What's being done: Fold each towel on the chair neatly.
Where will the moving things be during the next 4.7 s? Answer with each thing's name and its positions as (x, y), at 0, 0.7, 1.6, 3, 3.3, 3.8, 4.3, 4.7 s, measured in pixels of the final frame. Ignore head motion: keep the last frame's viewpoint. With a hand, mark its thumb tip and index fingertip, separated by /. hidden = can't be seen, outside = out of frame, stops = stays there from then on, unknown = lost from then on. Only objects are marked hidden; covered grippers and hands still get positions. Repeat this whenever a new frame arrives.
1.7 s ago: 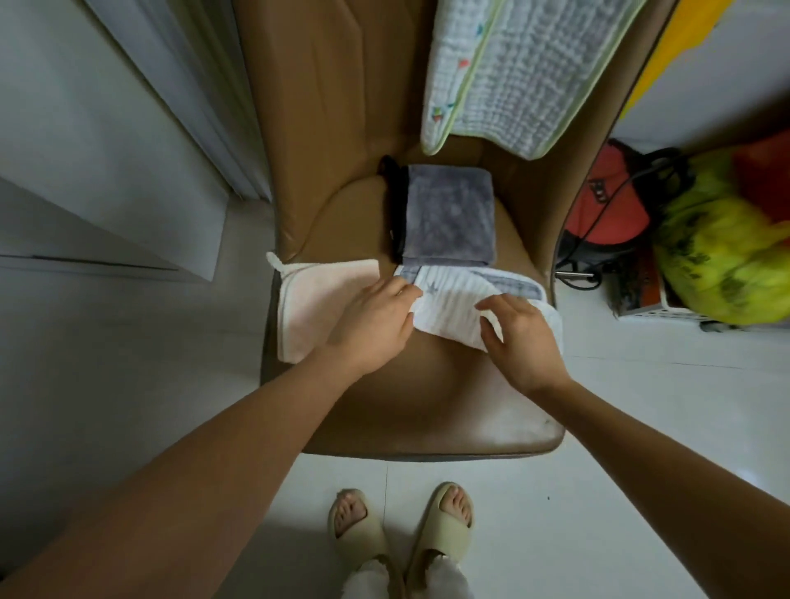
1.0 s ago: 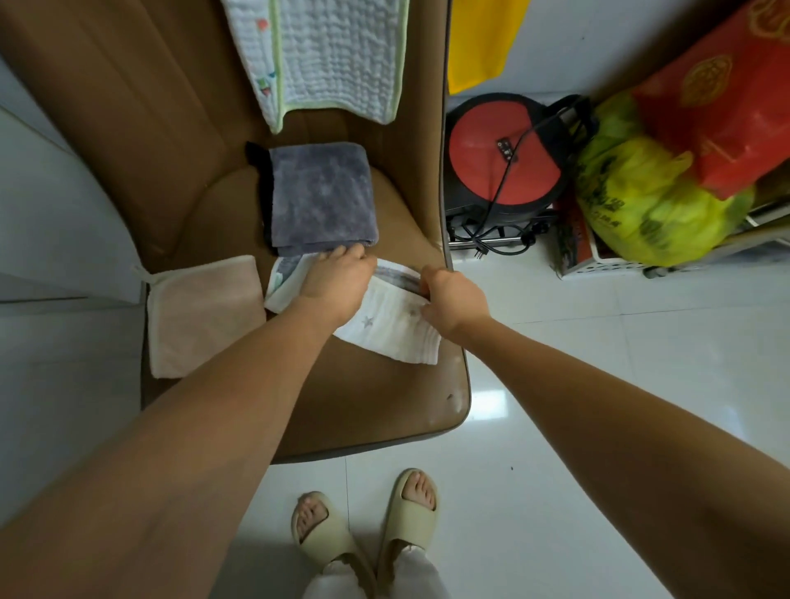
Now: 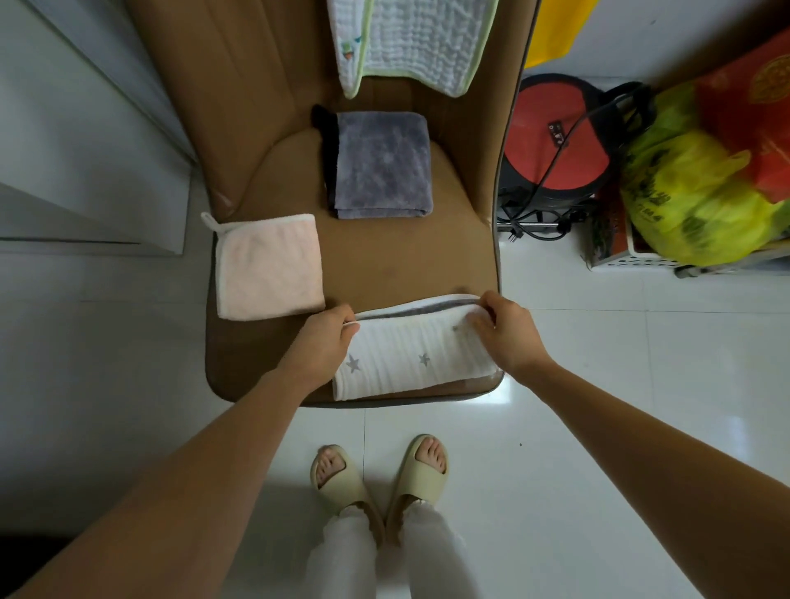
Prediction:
white towel with gray stars: (415, 351) (412, 343) (418, 346) (405, 307) (405, 305) (367, 311) (400, 304) (406, 300)
left hand: (356, 319)/(354, 330) (350, 323)/(339, 299) (411, 318)/(408, 306) (317, 332)/(331, 339) (334, 311)/(344, 329) (291, 296)/(303, 307) (387, 286)/(387, 300) (420, 291)/(417, 293)
right hand: (475, 311)/(474, 315) (471, 298)/(484, 291) (474, 302)/(473, 303) (412, 307)/(403, 273) (399, 315)/(391, 278) (365, 324)/(368, 284) (436, 294)/(452, 288) (432, 294)/(428, 288)

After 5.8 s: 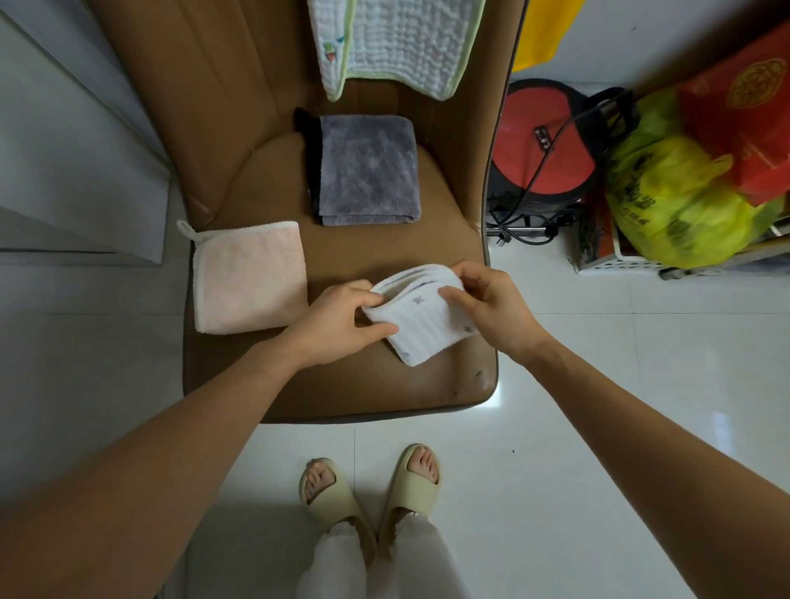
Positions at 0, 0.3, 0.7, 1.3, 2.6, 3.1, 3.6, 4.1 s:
white towel with gray stars: (422, 314) (423, 308) (428, 284) (393, 271) (234, 273) (227, 269) (194, 270) (194, 270)
colorful print towel with green trim: (395, 43) (395, 43) (395, 43) (395, 43) (395, 43) (395, 43) (395, 43) outside
left hand: (399, 325)/(393, 326) (384, 276)/(388, 276) (427, 309)/(407, 262) (386, 317)/(378, 268) (202, 253)/(205, 252) (198, 232)/(197, 244) (193, 200)/(202, 212) outside
right hand: (442, 286)/(437, 290) (451, 270)/(453, 284) (458, 281)/(448, 281) (429, 233)/(425, 251) (275, 235)/(286, 243) (260, 239)/(279, 244) (326, 149)/(334, 167) outside

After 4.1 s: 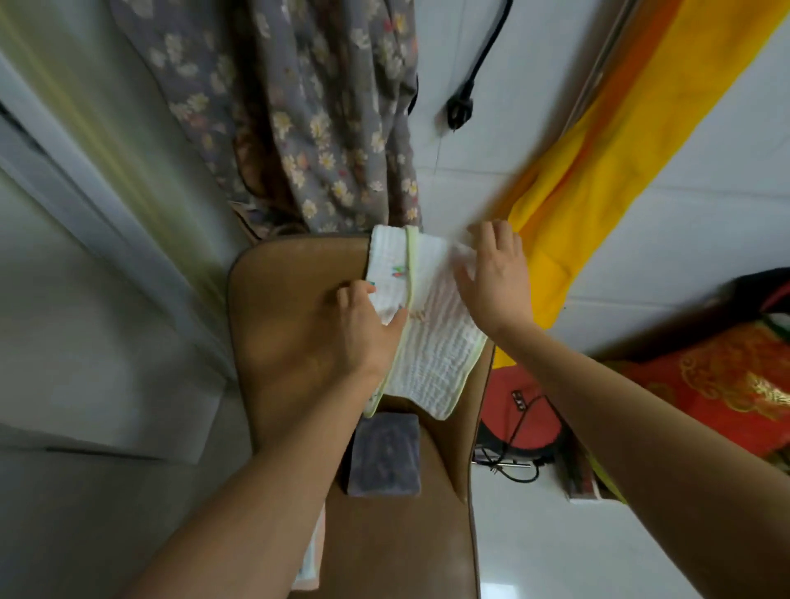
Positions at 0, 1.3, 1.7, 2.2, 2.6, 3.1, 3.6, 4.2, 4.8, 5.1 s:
colorful print towel with green trim: (426, 315) outside outside outside outside outside (372, 510) outside outside outside
left hand: (406, 307)/(376, 290) outside outside outside outside outside (159, 540)/(174, 528) outside outside outside
right hand: (458, 264)/(472, 239) outside outside outside outside outside (568, 569)/(560, 511) outside outside outside

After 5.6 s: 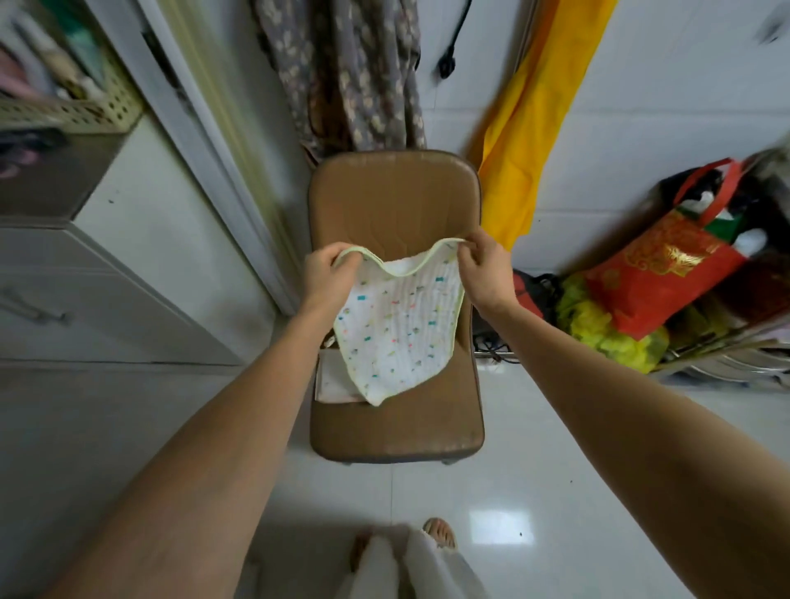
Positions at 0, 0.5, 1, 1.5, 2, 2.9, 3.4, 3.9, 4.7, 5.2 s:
colorful print towel with green trim: (397, 324) (411, 358) (425, 424) (421, 423) (422, 425) (436, 438) (425, 412) (423, 408) (424, 405) (425, 417)
left hand: (358, 257)/(369, 258) (377, 355)/(379, 357) (384, 405)/(387, 412) (383, 382)/(385, 383) (402, 388)/(397, 387) (404, 397)/(401, 398) (395, 361)/(394, 359) (412, 387)/(406, 367) (400, 463)/(411, 423) (399, 445)/(407, 443)
right hand: (466, 247)/(461, 253) (500, 339)/(501, 347) (484, 382)/(483, 386) (462, 387)/(459, 391) (459, 395)/(455, 393) (471, 400)/(478, 396) (451, 360)/(453, 357) (434, 387)/(438, 368) (455, 457)/(447, 421) (461, 447)/(455, 445)

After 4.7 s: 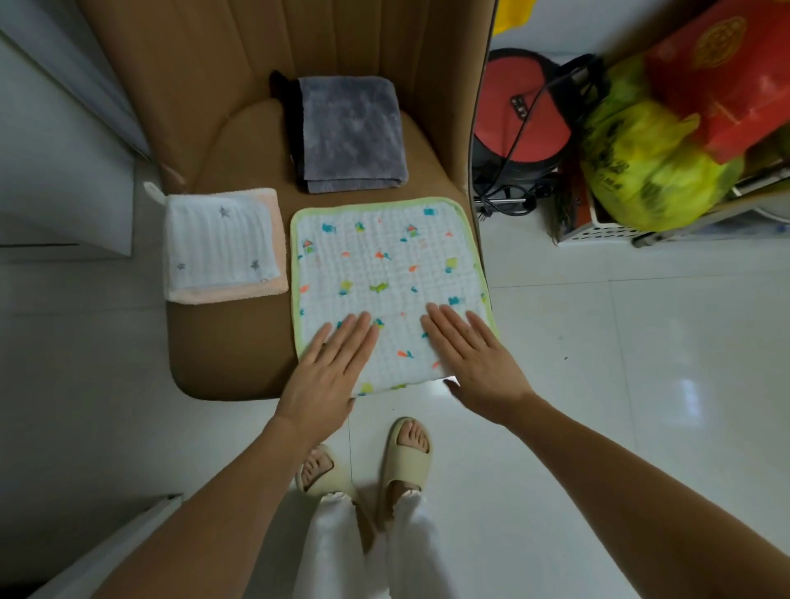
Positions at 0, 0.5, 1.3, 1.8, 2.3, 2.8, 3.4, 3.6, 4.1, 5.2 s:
colorful print towel with green trim: (388, 294) (392, 317) (392, 292) (389, 286) (388, 284) (371, 283) (397, 278) (402, 278) (416, 273) (404, 283)
left hand: (352, 392)/(366, 326) (346, 376)/(360, 367) (331, 247)/(318, 239) (367, 286)/(351, 243) (291, 282)/(283, 291) (298, 257)/(297, 252) (343, 248)/(344, 247) (396, 256)/(394, 256) (415, 239)/(429, 261) (380, 250)/(381, 239)
right hand: (444, 374)/(431, 318) (462, 366)/(450, 362) (459, 248)/(460, 245) (414, 281)/(420, 240) (396, 284)/(400, 247) (380, 293)/(380, 253) (445, 268)/(462, 259) (430, 268)/(433, 259) (457, 245)/(432, 258) (421, 250)/(426, 245)

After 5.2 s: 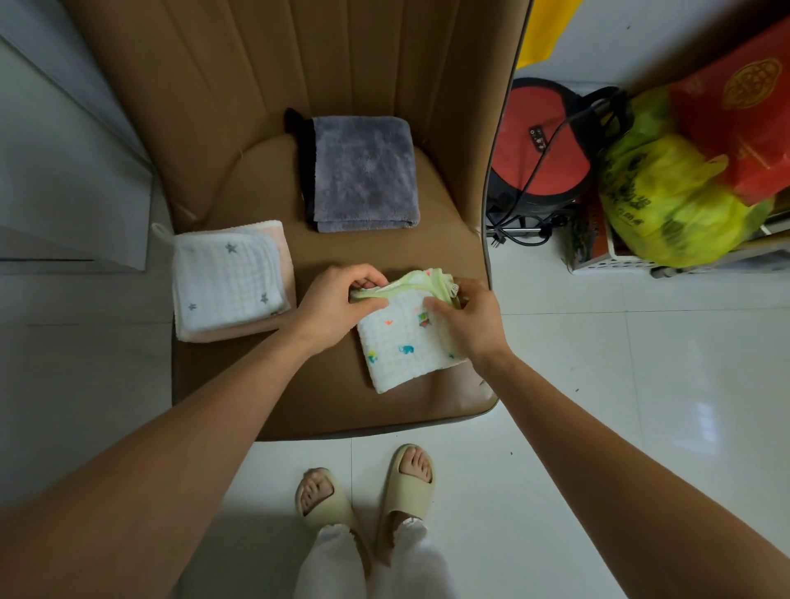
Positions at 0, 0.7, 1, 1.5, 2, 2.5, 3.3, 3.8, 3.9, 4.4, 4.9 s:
colorful print towel with green trim: (410, 331) (412, 334) (416, 305) (410, 299) (378, 338) (343, 328) (192, 271) (215, 275) (214, 272) (214, 273) (228, 272)
left hand: (387, 298)/(388, 286) (389, 291)/(370, 287) (412, 260)/(394, 236) (351, 300)/(384, 271) (333, 271)/(374, 301) (305, 259)/(300, 272) (142, 234)/(153, 244) (175, 240)/(178, 257) (177, 241)/(183, 258) (203, 258)/(194, 223) (215, 252)/(199, 197)
right hand: (429, 297)/(435, 291) (423, 281)/(434, 290) (443, 277)/(448, 291) (442, 266)/(461, 277) (381, 279)/(407, 256) (367, 247)/(368, 272) (236, 227)/(255, 233) (253, 233)/(276, 238) (254, 231)/(273, 235) (236, 267)/(250, 223) (248, 237)/(263, 206)

